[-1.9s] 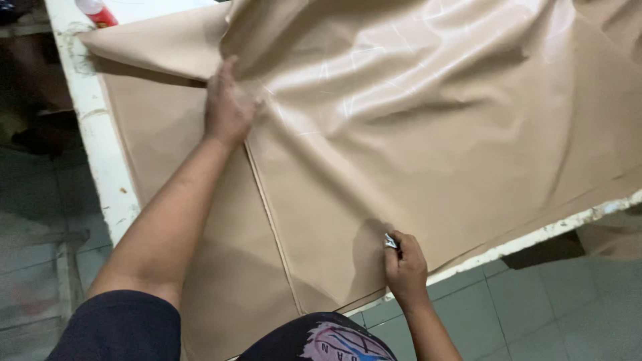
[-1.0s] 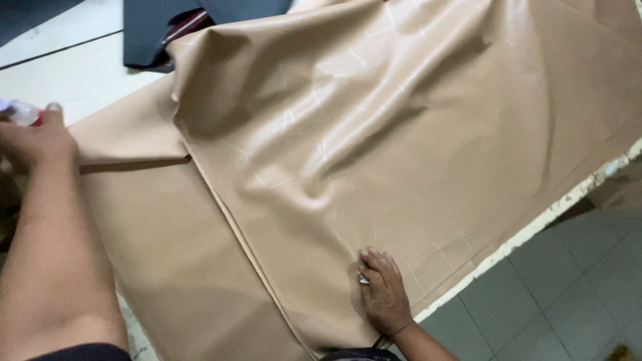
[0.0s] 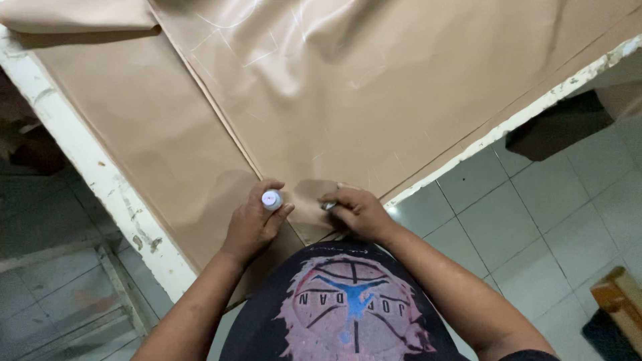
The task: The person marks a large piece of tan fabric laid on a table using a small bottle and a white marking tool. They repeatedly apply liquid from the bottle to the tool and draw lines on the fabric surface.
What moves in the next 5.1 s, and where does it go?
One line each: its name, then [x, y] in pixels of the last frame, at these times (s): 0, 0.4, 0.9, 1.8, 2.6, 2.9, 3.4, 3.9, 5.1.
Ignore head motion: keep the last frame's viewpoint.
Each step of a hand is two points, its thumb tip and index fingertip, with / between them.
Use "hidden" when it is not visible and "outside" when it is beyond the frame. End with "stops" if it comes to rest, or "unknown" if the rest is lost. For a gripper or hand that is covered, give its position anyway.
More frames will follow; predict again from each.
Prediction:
small bottle with red label: [271, 200] [303, 186] [315, 192] [308, 174] [244, 182] [250, 180] [254, 178] [254, 175] [258, 173]
small white cloth wad: [329, 206] [336, 183] [345, 191] [331, 174] [351, 130] [345, 112] [309, 118] [312, 113] [308, 165]
left hand: [289, 206]/[274, 181] [310, 202]/[297, 175] [309, 196]/[318, 177] [300, 175]/[315, 155] [263, 177]/[242, 160] [263, 176]/[244, 161] [263, 172]/[245, 157] [261, 173]/[242, 155] [261, 176]/[244, 149]
right hand: [332, 207]/[322, 198] [349, 193]/[344, 178] [349, 194]/[348, 190] [334, 180]/[327, 168] [354, 139]/[354, 135] [345, 122]/[346, 118] [318, 117]/[320, 114] [316, 124]/[316, 119] [317, 164]/[317, 159]

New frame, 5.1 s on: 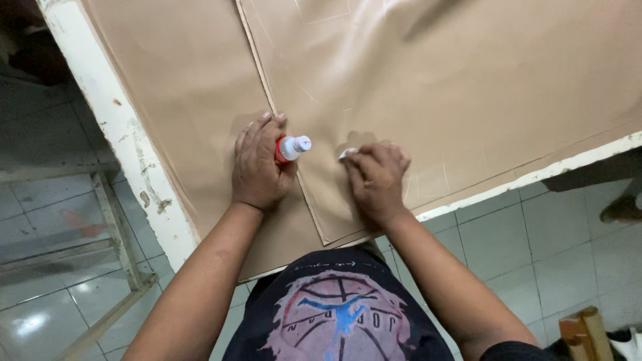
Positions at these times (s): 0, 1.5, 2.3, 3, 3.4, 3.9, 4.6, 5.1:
small bottle with red label: [289, 149] [280, 141] [280, 141] [271, 145] [333, 223] [344, 218] [373, 216] [360, 208]
small white cloth wad: [346, 154] hidden [328, 188] [402, 213] [390, 207] [414, 132] [391, 173] [400, 90]
left hand: [293, 155]/[283, 122] [286, 151]/[273, 122] [288, 153]/[269, 120] [285, 152]/[272, 124] [340, 233]/[340, 207] [353, 239]/[350, 205] [386, 226]/[377, 201] [373, 225]/[366, 186]
right hand: [356, 156]/[358, 150] [299, 131]/[298, 123] [333, 194]/[329, 187] [402, 220]/[401, 214] [390, 211]/[392, 205] [413, 144]/[414, 142] [397, 174]/[394, 169] [397, 104]/[399, 101]

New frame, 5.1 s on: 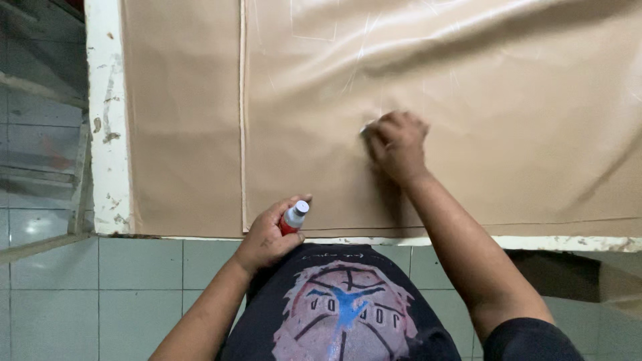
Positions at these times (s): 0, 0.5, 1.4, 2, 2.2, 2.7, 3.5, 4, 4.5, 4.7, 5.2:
small bottle with red label: [294, 218] [293, 218] [332, 199] [343, 188] [296, 160] [287, 162] [289, 160] stops
small white cloth wad: [366, 128] [398, 112] [358, 190] [366, 192] [437, 136] [415, 121] [359, 147] [383, 180] [370, 218] [372, 227] [359, 220]
left hand: [299, 238]/[307, 200] [297, 238]/[307, 200] [339, 215]/[338, 177] [329, 193]/[342, 172] [307, 172]/[300, 141] [299, 170]/[287, 139] [296, 166]/[285, 139] stops
right hand: [360, 139]/[363, 138] [390, 118]/[393, 118] [365, 198]/[361, 193] [374, 189]/[371, 185] [433, 136]/[436, 133] [415, 121]/[417, 120] [360, 151]/[359, 149] [381, 195]/[381, 190] [376, 218]/[377, 215] [369, 237]/[369, 232] [363, 234]/[365, 224]

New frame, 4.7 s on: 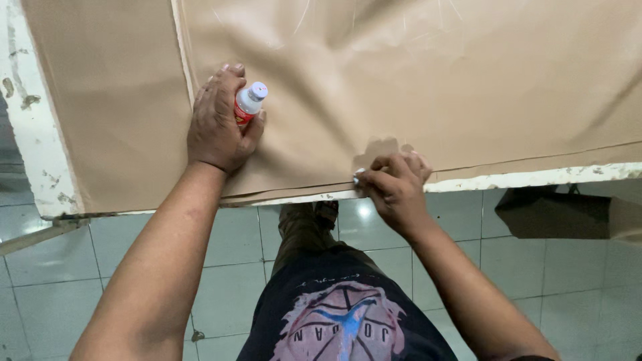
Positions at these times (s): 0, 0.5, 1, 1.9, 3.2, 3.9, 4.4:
small white cloth wad: [358, 178] [342, 170] [394, 122] [409, 159] [449, 164] [438, 162] [428, 50]
right hand: [356, 188]/[355, 183] [348, 185]/[348, 173] [390, 129]/[397, 131] [405, 162]/[408, 161] [445, 167]/[449, 165] [429, 167]/[433, 165] [423, 50]/[429, 49]

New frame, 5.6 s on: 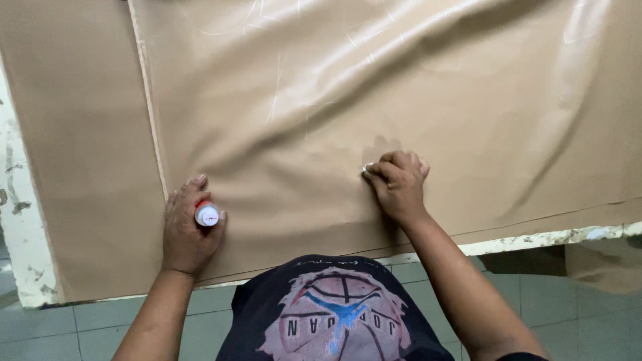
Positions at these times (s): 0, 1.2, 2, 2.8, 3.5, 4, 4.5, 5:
small bottle with red label: [206, 214] [320, 202] [336, 193] [298, 165] [296, 167] [295, 169] stops
small white cloth wad: [367, 168] [345, 199] [349, 191] [388, 131] [390, 172] [415, 174] [433, 175] [473, 139]
left hand: [223, 215]/[208, 196] [317, 212]/[330, 185] [329, 205]/[339, 181] [313, 173]/[297, 150] [312, 176]/[296, 151] [311, 178]/[296, 154] stops
right hand: [367, 175]/[369, 172] [349, 206]/[345, 197] [354, 198]/[347, 188] [392, 127]/[395, 127] [398, 176]/[401, 174] [414, 183]/[416, 182] [436, 176]/[438, 176] [464, 135]/[465, 136]

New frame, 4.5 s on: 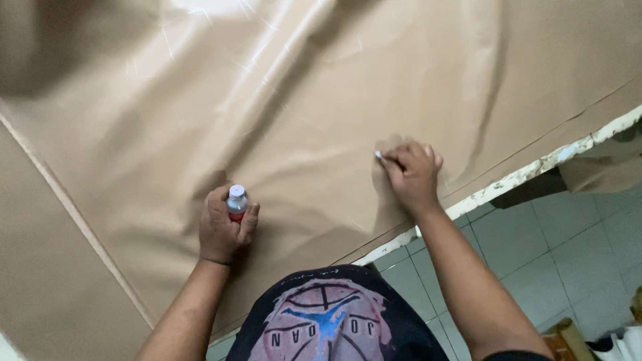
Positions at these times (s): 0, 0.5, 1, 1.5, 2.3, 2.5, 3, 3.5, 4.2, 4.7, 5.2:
small bottle with red label: [237, 203] [235, 204] [234, 202] [231, 202] [233, 208] [265, 246] [275, 263] [272, 263] [273, 257] [393, 213] [399, 207]
small white cloth wad: [378, 155] [404, 105] [396, 122] [398, 128] [400, 211] [394, 213] [342, 215] [323, 203] [436, 171] [428, 174] [397, 188]
left hand: [256, 205]/[232, 189] [255, 206]/[232, 190] [253, 204]/[228, 187] [251, 204]/[226, 189] [253, 211]/[233, 197] [281, 253]/[268, 235] [290, 271]/[277, 250] [287, 270]/[275, 252] [291, 260]/[274, 247] [409, 216]/[391, 199] [403, 218]/[402, 191]
right hand: [381, 156]/[383, 155] [394, 104]/[395, 104] [404, 123]/[405, 121] [405, 132]/[404, 132] [407, 217]/[409, 215] [393, 217]/[397, 216] [349, 220]/[348, 216] [329, 207]/[331, 203] [436, 178]/[439, 176] [439, 168]/[433, 163] [405, 192]/[391, 186]

